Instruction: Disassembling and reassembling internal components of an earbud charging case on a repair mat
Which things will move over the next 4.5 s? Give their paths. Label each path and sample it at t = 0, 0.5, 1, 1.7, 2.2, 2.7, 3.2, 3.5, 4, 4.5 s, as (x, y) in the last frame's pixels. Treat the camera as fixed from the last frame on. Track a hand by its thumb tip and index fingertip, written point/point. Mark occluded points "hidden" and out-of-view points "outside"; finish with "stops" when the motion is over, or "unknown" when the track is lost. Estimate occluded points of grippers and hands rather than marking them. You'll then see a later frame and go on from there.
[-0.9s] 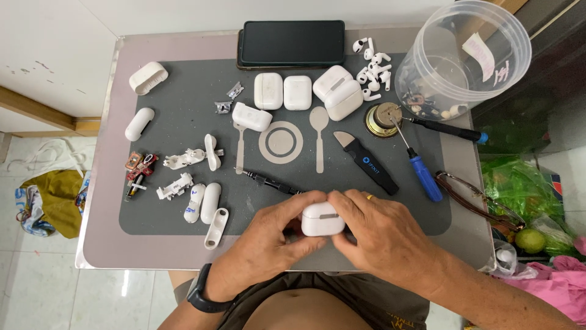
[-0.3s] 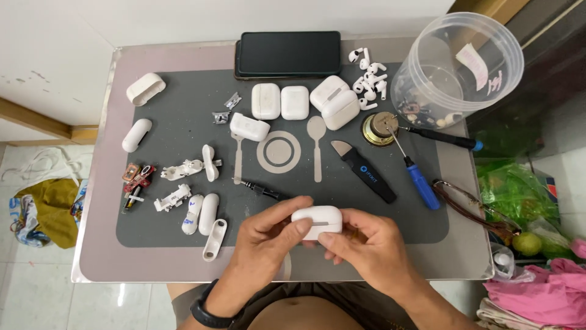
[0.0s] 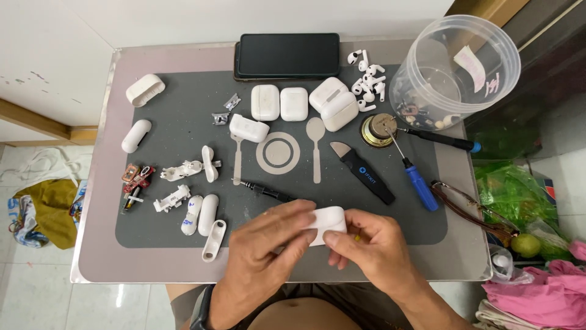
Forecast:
white earbud charging case: (325, 225) (332, 227) (317, 224) (333, 230) (336, 223) (336, 229) (371, 240) (405, 245) (383, 251) (388, 241)
lidless white charging case shell: (248, 128) (248, 128) (248, 128) (248, 128) (248, 128) (248, 128) (248, 128) (248, 128) (248, 130) (225, 134)
left hand: (313, 234)/(314, 216) (316, 235)/(326, 214) (315, 230)/(306, 195) (310, 221)/(331, 209) (319, 235)/(329, 208) (325, 247)/(325, 204) (367, 257)/(368, 228) (358, 265)/(350, 244) (234, 146)/(235, 145) (372, 249)/(374, 233)
right hand: (327, 237)/(323, 237) (332, 239)/(327, 236) (322, 246)/(328, 223) (359, 239)/(344, 203) (353, 235)/(347, 199) (328, 251)/(334, 205) (389, 219)/(367, 202) (431, 216)/(397, 223) (369, 242)/(361, 214) (398, 215)/(372, 212)

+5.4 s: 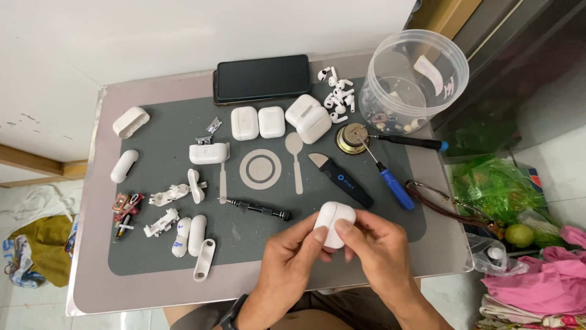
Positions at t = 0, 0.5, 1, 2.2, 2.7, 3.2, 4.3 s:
white earbud charging case: (334, 224) (335, 228) (335, 228) (274, 181) (282, 147) stops
white oblong insert with two holes: (204, 259) (204, 259) (204, 259) (204, 259) (204, 259) (204, 259) (137, 259)
left hand: (322, 232)/(336, 213) (318, 234)/(331, 241) (322, 240)/(328, 230) (273, 170)/(249, 196) (254, 313)/(260, 306) (225, 309)/(245, 296) (123, 240)/(116, 231)
right hand: (339, 225)/(333, 218) (344, 233)/(334, 227) (344, 236)/(337, 222) (332, 248)/(324, 228) (346, 235)/(339, 225) (332, 213)/(337, 202) (315, 209)/(314, 204)

